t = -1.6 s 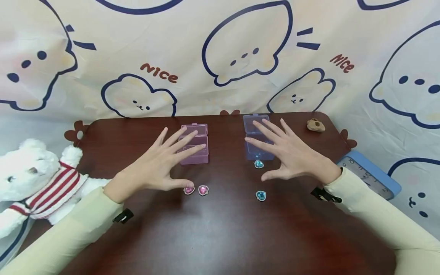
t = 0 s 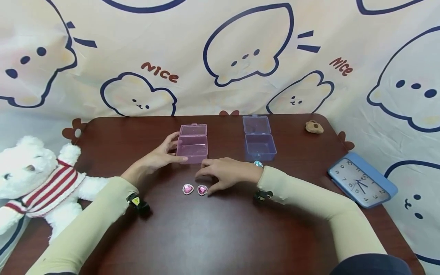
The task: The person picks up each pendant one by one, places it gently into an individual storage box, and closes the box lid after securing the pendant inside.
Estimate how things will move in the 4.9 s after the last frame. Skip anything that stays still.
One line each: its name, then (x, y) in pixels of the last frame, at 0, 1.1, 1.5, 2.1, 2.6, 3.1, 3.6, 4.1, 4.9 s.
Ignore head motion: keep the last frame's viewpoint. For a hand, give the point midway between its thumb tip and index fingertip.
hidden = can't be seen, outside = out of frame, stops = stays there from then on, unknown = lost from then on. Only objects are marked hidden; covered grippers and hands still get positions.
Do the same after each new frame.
pink heart pendant: (202, 189) (201, 189) (201, 186) (202, 176) (203, 165) (202, 150) (198, 142) (193, 138) (189, 142)
right hand: (197, 187) (196, 191) (195, 189) (196, 178) (196, 167) (196, 152) (192, 144) (188, 139) (183, 145)

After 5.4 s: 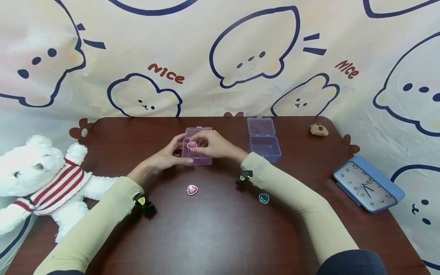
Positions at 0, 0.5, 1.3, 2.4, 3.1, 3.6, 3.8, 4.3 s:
pink heart pendant: (192, 189) (192, 189) (192, 189) (192, 189) (192, 188) (198, 173) (203, 163) (205, 151)
right hand: (187, 146) (186, 146) (186, 144) (189, 183) (185, 191) (191, 174) (196, 165) (199, 151)

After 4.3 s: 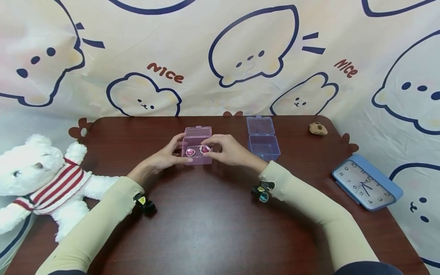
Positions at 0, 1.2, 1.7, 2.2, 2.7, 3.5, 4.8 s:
right hand: (199, 150) (198, 145) (196, 145) (196, 144) (204, 144) (251, 157) (256, 165)

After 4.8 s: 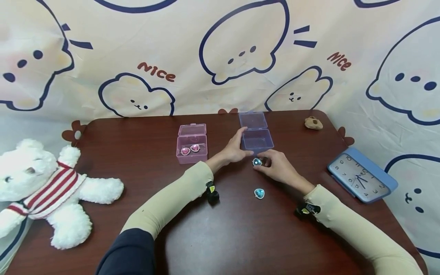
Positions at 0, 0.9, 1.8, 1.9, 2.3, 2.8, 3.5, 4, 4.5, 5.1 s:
blue heart pendant: (257, 162) (260, 165) (266, 151) (267, 148) (263, 138) (259, 133) (253, 137) (249, 144) stops
right hand: (251, 162) (253, 168) (260, 153) (261, 150) (257, 140) (253, 134) (248, 139) (247, 138) (253, 137) (258, 166)

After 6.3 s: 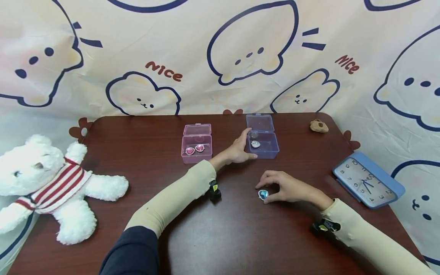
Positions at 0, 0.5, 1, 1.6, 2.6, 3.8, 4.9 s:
blue heart pendant: (263, 195) (263, 191) (264, 189) (269, 170) (274, 143) (274, 142) (266, 150)
right hand: (255, 196) (255, 194) (256, 190) (262, 172) (267, 144) (267, 143) (272, 126)

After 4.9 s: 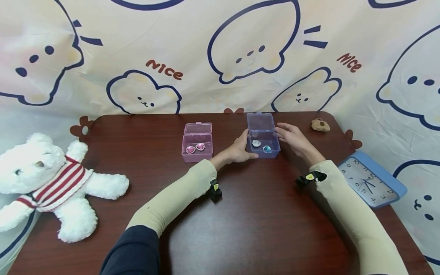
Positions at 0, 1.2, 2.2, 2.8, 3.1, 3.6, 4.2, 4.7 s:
left hand: (249, 141) (249, 140) (250, 141) (250, 141) (253, 138) (252, 136) (248, 142) (186, 140)
right hand: (273, 125) (271, 117) (272, 131) (270, 140) (271, 142) (270, 141) (254, 140) (209, 126)

